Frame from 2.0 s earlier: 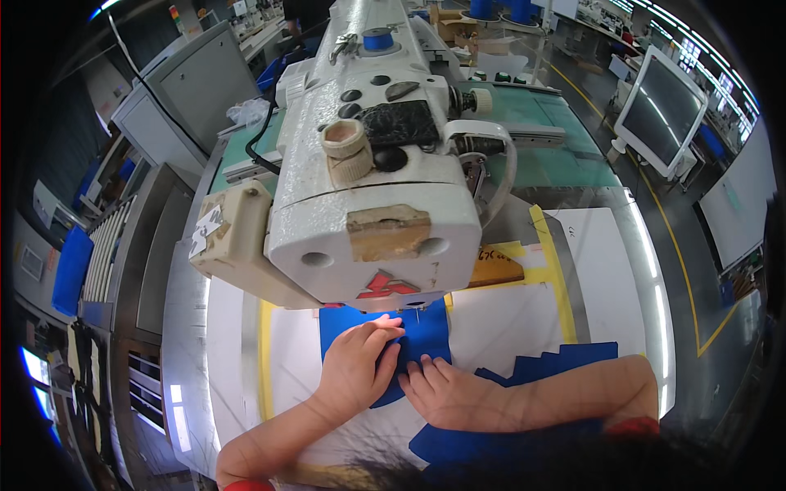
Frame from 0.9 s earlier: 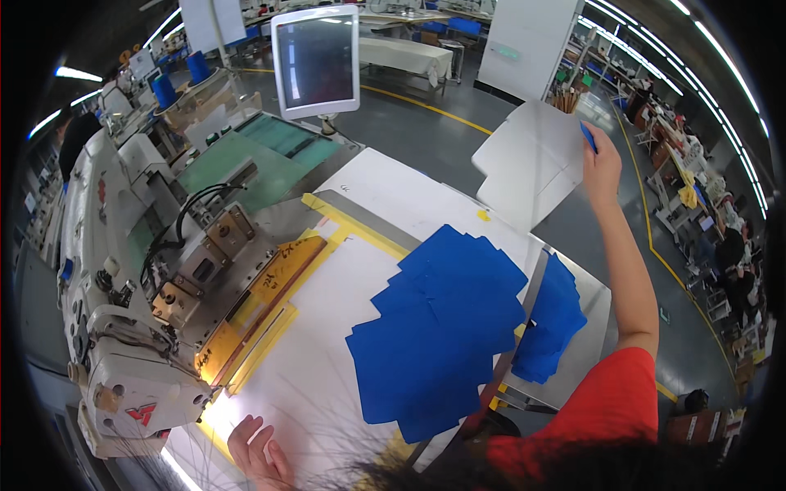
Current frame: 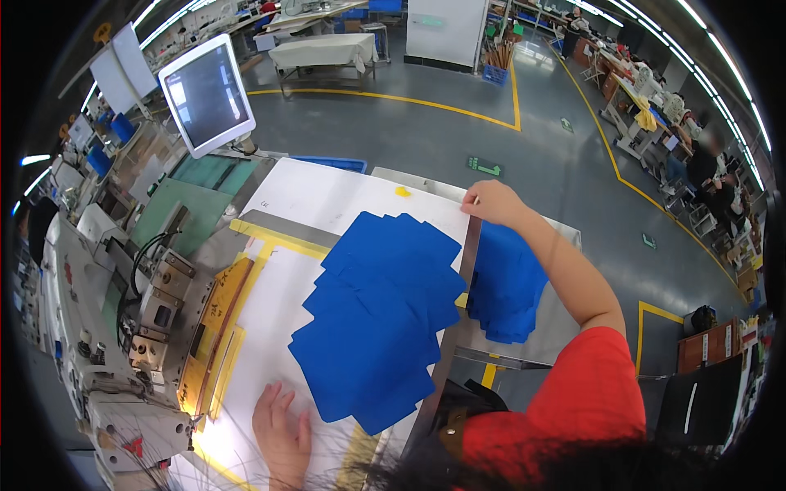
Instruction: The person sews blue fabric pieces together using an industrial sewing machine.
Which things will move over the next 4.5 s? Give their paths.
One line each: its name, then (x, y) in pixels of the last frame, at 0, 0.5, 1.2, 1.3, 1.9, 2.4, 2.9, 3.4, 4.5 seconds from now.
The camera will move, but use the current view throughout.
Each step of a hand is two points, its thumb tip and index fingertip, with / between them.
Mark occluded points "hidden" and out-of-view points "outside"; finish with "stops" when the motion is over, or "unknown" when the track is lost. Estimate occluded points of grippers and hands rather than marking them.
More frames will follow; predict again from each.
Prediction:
blue fabric piece: hidden hidden (499, 256) (499, 256) (500, 253) (496, 231) (496, 294) (486, 401) hidden
blue fabric piece with white backing: hidden hidden hidden hidden hidden (498, 275) (498, 275) (493, 253) (492, 317)
left hand: (301, 414)/(286, 391) (303, 402)/(297, 386) (303, 402)/(298, 386) (302, 402)/(298, 385) (307, 401)/(303, 386) (305, 403)/(303, 387) (486, 340)/(494, 274) (442, 435)/(471, 408) (457, 364)/(449, 341)
right hand: (463, 197)/(471, 202) (495, 292)/(488, 277) (500, 290)/(488, 266) (502, 285)/(489, 267) (493, 262)/(481, 258) (521, 233)/(514, 230) (518, 312)/(523, 299) (500, 273)/(494, 274) (515, 285)/(505, 275)

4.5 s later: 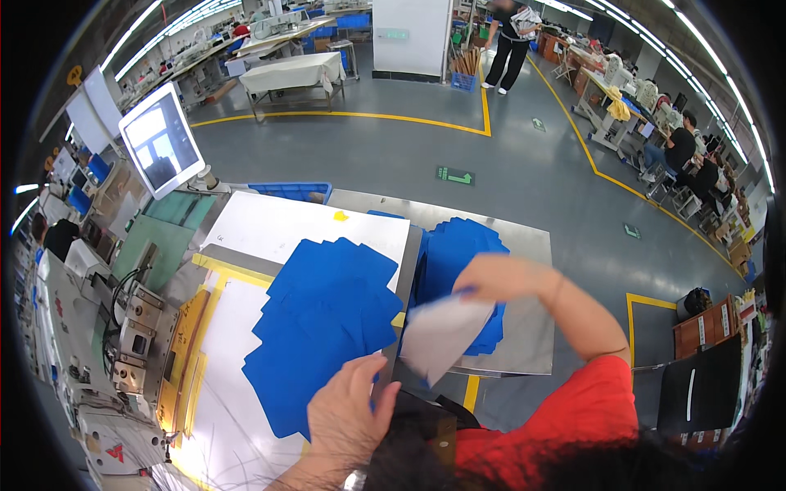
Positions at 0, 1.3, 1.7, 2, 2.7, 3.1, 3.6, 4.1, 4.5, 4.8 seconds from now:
large pile of blue fabric pieces: (322, 329) (342, 331) (315, 437) (300, 461) (311, 463) stops
left hand: (394, 384)/(382, 362) (317, 347)/(297, 344) (292, 452)/(275, 442) (280, 475)/(231, 471) outside outside unknown
right hand: (465, 300)/(456, 290) (340, 280)/(327, 252) (298, 407)/(291, 394) (261, 423)/(249, 407) (252, 425)/(250, 416) (249, 423)/(250, 413) (250, 433)/(249, 423) (253, 442)/(252, 433) (258, 448)/(257, 439) (257, 454)/(257, 445)

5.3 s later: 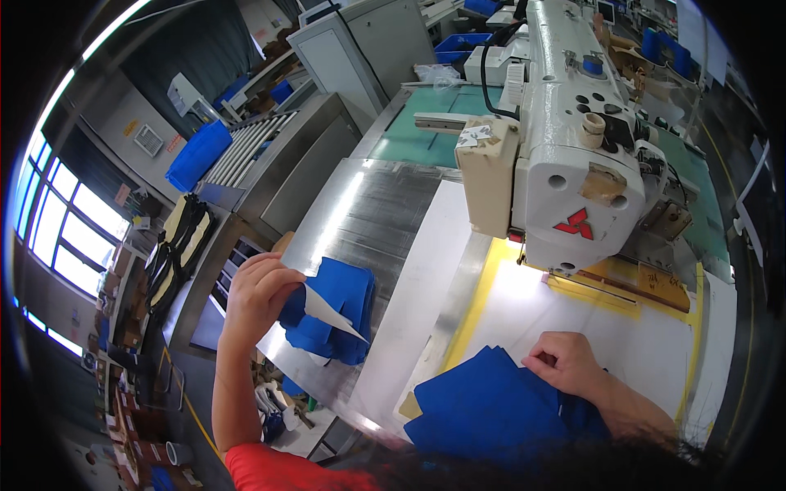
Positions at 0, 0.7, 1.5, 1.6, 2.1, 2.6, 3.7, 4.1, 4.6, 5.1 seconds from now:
blue fabric panel with seam: (313, 308) (466, 307) (509, 306) (526, 301) (585, 299) (602, 285) (611, 272) stops
left hand: (298, 283)/(299, 276) (487, 263)/(474, 257) (479, 266)/(462, 273) (489, 264)/(472, 272) (550, 361)/(576, 331) (557, 353)/(574, 305) (560, 341)/(571, 294) (566, 340)/(575, 293) (559, 343)/(570, 294) (559, 342)/(570, 298)
right hand: (525, 363)/(534, 362) (516, 319)/(511, 309) (559, 314)/(556, 302) (574, 310)/(573, 298) (610, 343)/(611, 320) (593, 350)/(610, 309) (595, 346)/(612, 308) stops

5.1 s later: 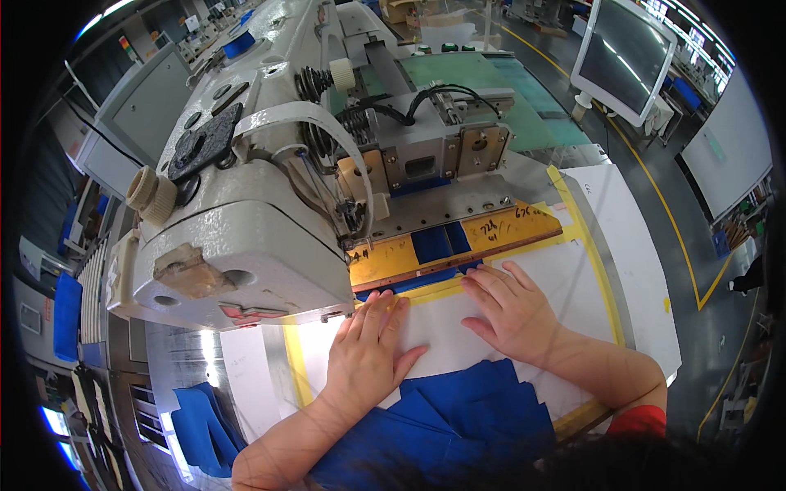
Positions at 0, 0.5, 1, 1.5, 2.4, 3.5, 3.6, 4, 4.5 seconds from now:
left hand: (421, 348)/(402, 300) (408, 349)/(387, 306) (419, 350)/(396, 303) (416, 349)/(395, 299) (403, 406)/(393, 374) (418, 343)/(402, 296) (420, 343)/(404, 296) (421, 344)/(408, 300) (419, 346)/(408, 303)
right hand: (468, 322)/(466, 282) (467, 323)/(465, 283) (467, 325)/(470, 277) (464, 325)/(467, 281) (467, 346)/(463, 321) (464, 315)/(460, 287) (464, 315)/(462, 287) stops

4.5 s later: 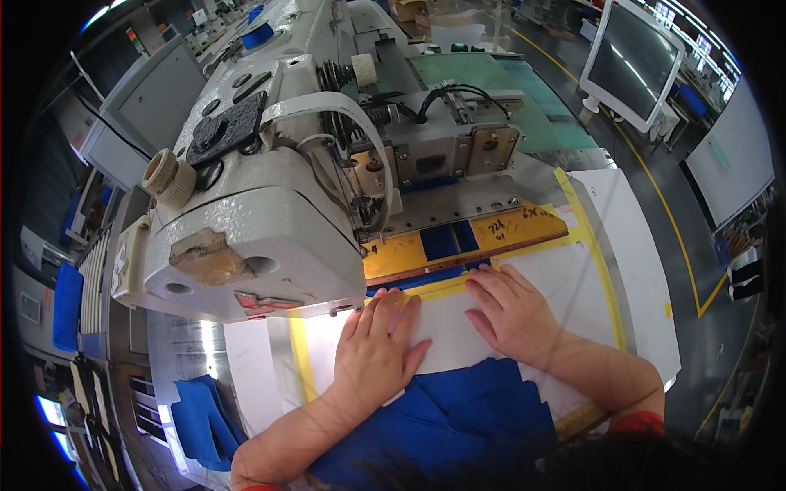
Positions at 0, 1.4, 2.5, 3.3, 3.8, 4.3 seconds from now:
notched blue fabric piece: hidden (466, 402) (466, 402) (467, 404) (439, 351) (450, 327)
left hand: (424, 343)/(414, 300) (413, 350)/(394, 307) (415, 352)/(396, 309) (384, 441)/(380, 434) (387, 367)/(379, 342) (407, 346)/(397, 303)
right hand: (470, 315)/(472, 285) (477, 312)/(475, 280) (476, 315)/(474, 282) (455, 383)/(442, 358) (443, 311)/(445, 302) (437, 276)/(453, 276)

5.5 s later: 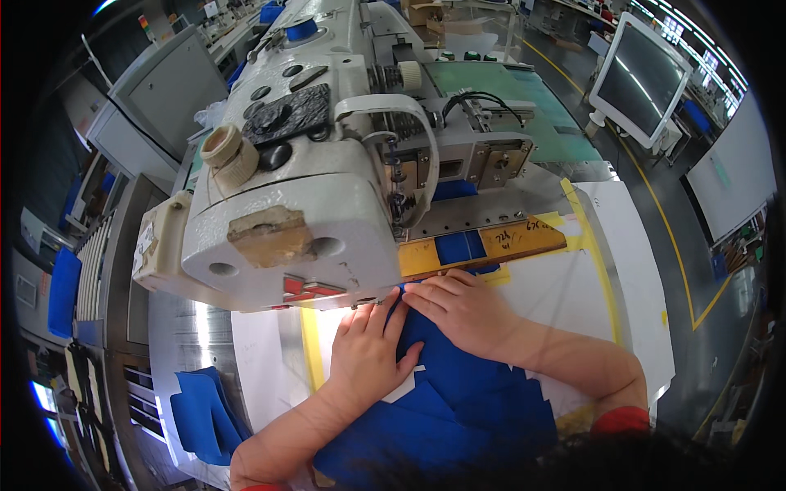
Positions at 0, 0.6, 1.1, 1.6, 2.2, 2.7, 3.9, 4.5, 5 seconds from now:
notched blue fabric piece: (454, 344) (441, 335) (437, 337) (435, 335) (446, 332) (446, 331) (440, 339) (438, 336) (446, 334)
left hand: (415, 345)/(401, 300) (411, 348)/(396, 303) (407, 347)/(397, 302) (405, 346)/(393, 302) (418, 347)/(401, 303) (419, 344)/(401, 301) (409, 347)/(394, 306) (408, 341)/(395, 304) (431, 323)/(425, 304)
right hand: (432, 317)/(417, 295) (457, 324)/(452, 288) (455, 329)/(442, 292) (454, 326)/(445, 290) (459, 324)/(451, 293) (464, 323)/(457, 291) (457, 328)/(452, 293) (464, 330)/(458, 297) (507, 329)/(495, 319)

